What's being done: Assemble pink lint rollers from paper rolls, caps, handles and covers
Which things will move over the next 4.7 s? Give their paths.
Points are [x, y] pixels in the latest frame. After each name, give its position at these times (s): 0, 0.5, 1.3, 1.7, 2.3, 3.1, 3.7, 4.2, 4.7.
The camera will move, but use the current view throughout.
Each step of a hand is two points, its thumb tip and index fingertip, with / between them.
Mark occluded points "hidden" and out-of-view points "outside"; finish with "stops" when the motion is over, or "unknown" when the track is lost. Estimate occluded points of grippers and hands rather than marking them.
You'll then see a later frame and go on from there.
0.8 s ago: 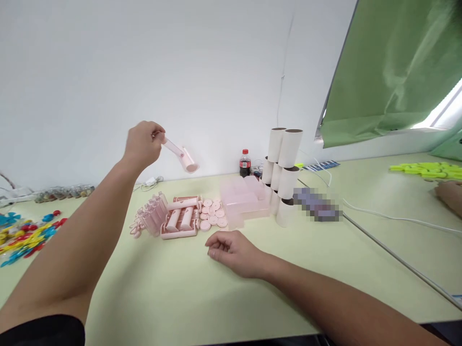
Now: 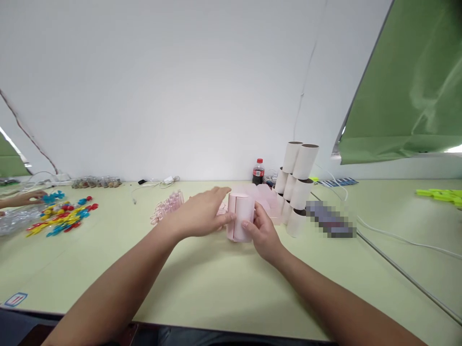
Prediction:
white paper roll: [243, 217] [202, 189] [210, 194] [226, 198] [256, 218] [242, 213] [213, 198] [212, 211] [210, 224]
translucent pink roller cover: [244, 216] [250, 185] [252, 187] [257, 186] stops
pink roller frame: [232, 216] [195, 198] [206, 207] [218, 210] [252, 231] [238, 230] [241, 226] [245, 222] [245, 220]
clear pink handle tube: hidden hidden [194, 226] [211, 237] [240, 256] [235, 256] [234, 249] [235, 232] [230, 238]
pink handle end loop: hidden hidden hidden hidden [231, 281] [232, 287] [228, 271] [223, 262] [218, 254]
left hand: [233, 215]/[233, 198] [199, 192]/[195, 199] [204, 198]/[205, 206] [217, 204]/[215, 209] [242, 224]/[233, 211] [233, 207]/[231, 202] [198, 190]/[206, 192] [239, 239]/[238, 233] [215, 215]/[215, 205]
right hand: [242, 219]/[242, 199] [252, 190]/[255, 169] [260, 192]/[252, 181] [226, 216]/[224, 194] [270, 213]/[258, 215] [252, 217]/[245, 215] [252, 215]/[250, 214] [253, 216]/[254, 218] [254, 215]/[255, 220]

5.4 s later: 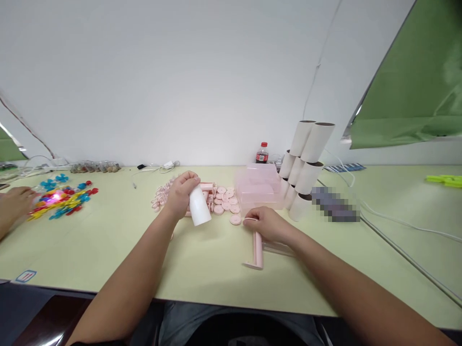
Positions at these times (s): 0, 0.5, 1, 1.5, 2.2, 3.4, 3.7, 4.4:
white paper roll: [199, 205] [230, 208] [305, 110] [325, 98] [321, 104] [325, 99] stops
pink roller frame: [257, 247] [251, 247] [251, 247] [251, 247] [251, 247] [251, 247] [251, 247] [247, 241]
clear pink handle tube: [277, 249] [275, 247] [274, 246] [274, 246] [274, 246] [274, 246] [274, 246] [262, 242]
pink handle end loop: [265, 245] [301, 251] [301, 251] [301, 251] [301, 251] [301, 251] hidden hidden
round pink cap: hidden hidden [227, 206] [232, 210] [232, 211] [220, 229] [226, 216] [222, 220]
left hand: [201, 180]/[197, 184] [225, 191]/[226, 197] [239, 206]/[226, 207] [240, 215]/[232, 215] [241, 216]/[233, 215] [221, 241]/[220, 230] [222, 229]/[226, 223] [169, 237]/[167, 243]
right hand: [245, 223]/[249, 228] [234, 233]/[237, 198] [299, 97]/[318, 78] [316, 88]/[337, 77] [314, 93]/[335, 75] [258, 229]/[262, 226] [268, 250]/[265, 234] [269, 249]/[272, 244]

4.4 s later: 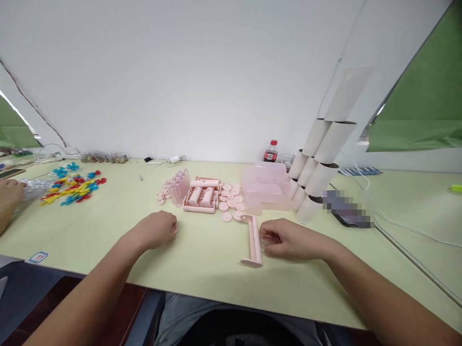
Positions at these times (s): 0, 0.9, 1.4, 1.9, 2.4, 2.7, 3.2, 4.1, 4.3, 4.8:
pink roller frame: [255, 240] [248, 222] [246, 222] [196, 172] [206, 185] [206, 188] [204, 189] stops
clear pink handle tube: [267, 242] [260, 226] [257, 223] [261, 226] [259, 226] [259, 226] [258, 222] [209, 185] [178, 189] [171, 195]
pink handle end loop: hidden hidden hidden hidden hidden hidden hidden [287, 213] [267, 216] [258, 229]
left hand: [173, 230]/[171, 235] [257, 219]/[253, 219] [253, 218]/[247, 219] [197, 169]/[195, 168] [209, 185]/[208, 186] [206, 189]/[203, 193] [218, 188]/[221, 188] [195, 178]/[197, 179] [178, 186]/[173, 183] [174, 195]/[166, 199]
right hand: [274, 250]/[278, 244] [252, 233]/[261, 230] [259, 234]/[272, 238] [261, 236]/[270, 237] [259, 237]/[268, 238] [259, 238]/[267, 238] [261, 232]/[256, 230] [284, 212]/[274, 220] [264, 218]/[258, 222] [256, 232]/[254, 235]

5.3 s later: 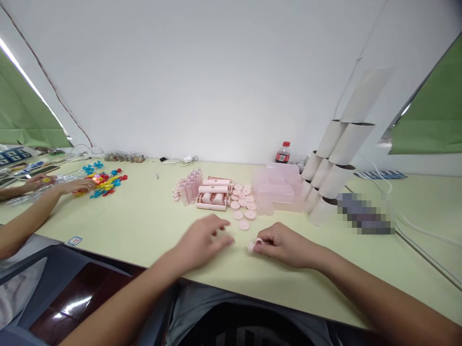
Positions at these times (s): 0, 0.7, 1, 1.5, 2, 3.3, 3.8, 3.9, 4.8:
white paper roll: [366, 95] [366, 95] [366, 95] [366, 95] [366, 95] hidden [309, 140] [291, 188] [272, 222]
pink handle end loop: [254, 245] [170, 203] [172, 198] hidden hidden hidden hidden hidden hidden
left hand: [229, 236]/[227, 225] [175, 207]/[171, 207] [180, 202]/[173, 203] [200, 193]/[195, 199] [253, 210]/[247, 213] [253, 208]/[247, 211] [255, 199]/[254, 207] [255, 201]/[252, 207] [247, 226]/[243, 221]
right hand: [253, 249]/[274, 253] [276, 249]/[276, 257] [283, 252]/[282, 259] [268, 236]/[272, 246] [260, 221]/[263, 229] unknown

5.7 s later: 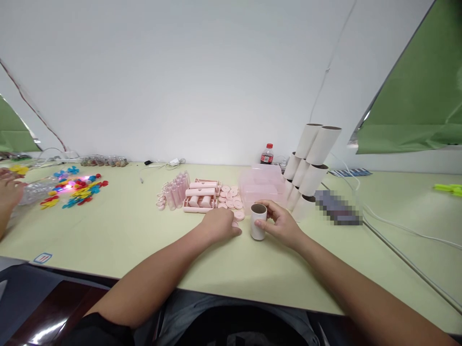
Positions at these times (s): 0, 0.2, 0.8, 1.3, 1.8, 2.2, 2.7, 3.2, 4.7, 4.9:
white paper roll: [258, 222] [255, 221] [253, 222] [253, 224] [259, 224] [259, 223] [260, 217] [265, 216] stops
round pink cap: [235, 225] [236, 226] [238, 201] [249, 208] [251, 210] [252, 208] [255, 203] [262, 200] [264, 197] [267, 195]
left hand: [239, 230]/[230, 229] [237, 229]/[230, 230] [243, 201]/[238, 201] [249, 212]/[249, 205] [251, 216]/[253, 210] [253, 220]/[254, 207] [253, 225]/[249, 185] [238, 217]/[240, 218] [244, 205]/[236, 209] [244, 207]/[234, 213]
right hand: [255, 220]/[254, 207] [253, 221]/[252, 208] [251, 222]/[249, 211] [248, 229]/[244, 214] [249, 228]/[244, 208] [250, 225]/[246, 208] [252, 219]/[249, 209] [257, 213]/[260, 212] [261, 209]/[263, 194] [262, 206]/[265, 194]

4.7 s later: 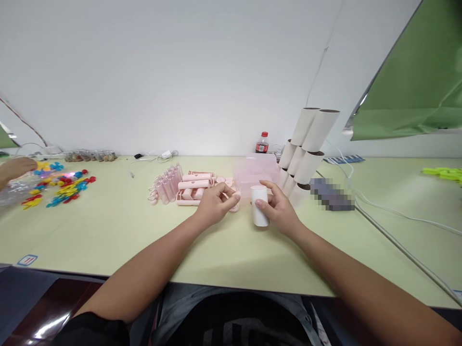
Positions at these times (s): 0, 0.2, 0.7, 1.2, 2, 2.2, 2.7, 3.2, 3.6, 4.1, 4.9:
white paper roll: [260, 206] [262, 204] [260, 196] [260, 195] [259, 192] [264, 189] [262, 191] [262, 191] [263, 191] [256, 202] [256, 207]
pink roller frame: [193, 184] [193, 184] [193, 184] [193, 184] [193, 184] [193, 184] [195, 183] [197, 172] [225, 185] [241, 201] [264, 199]
round pink cap: [258, 187] [262, 185] [281, 194] [279, 196] [278, 195] [283, 194] [282, 193] [282, 194] [283, 190] [263, 185] hidden
round pink cap: [236, 196] [237, 196] [235, 191] [239, 193] [240, 186] [246, 183] [243, 186] [242, 187] [243, 192] [251, 220] hidden
left hand: [239, 196]/[231, 200] [239, 199]/[229, 204] [238, 193]/[231, 188] [242, 198]/[237, 190] [249, 214]/[243, 178] [229, 195]/[230, 174] [192, 187]/[195, 188] [195, 176]/[195, 171] [229, 181]/[223, 184] [248, 198]/[241, 202] [250, 212]/[252, 201]
right hand: [255, 200]/[258, 184] [257, 197]/[260, 184] [266, 192]/[269, 184] [265, 191]/[266, 190] [264, 194]/[267, 187] [268, 192]/[272, 185] [267, 193]/[270, 186] [266, 192]/[270, 186] [269, 189]/[272, 181] [262, 191]/[259, 190] [271, 190]/[247, 197]

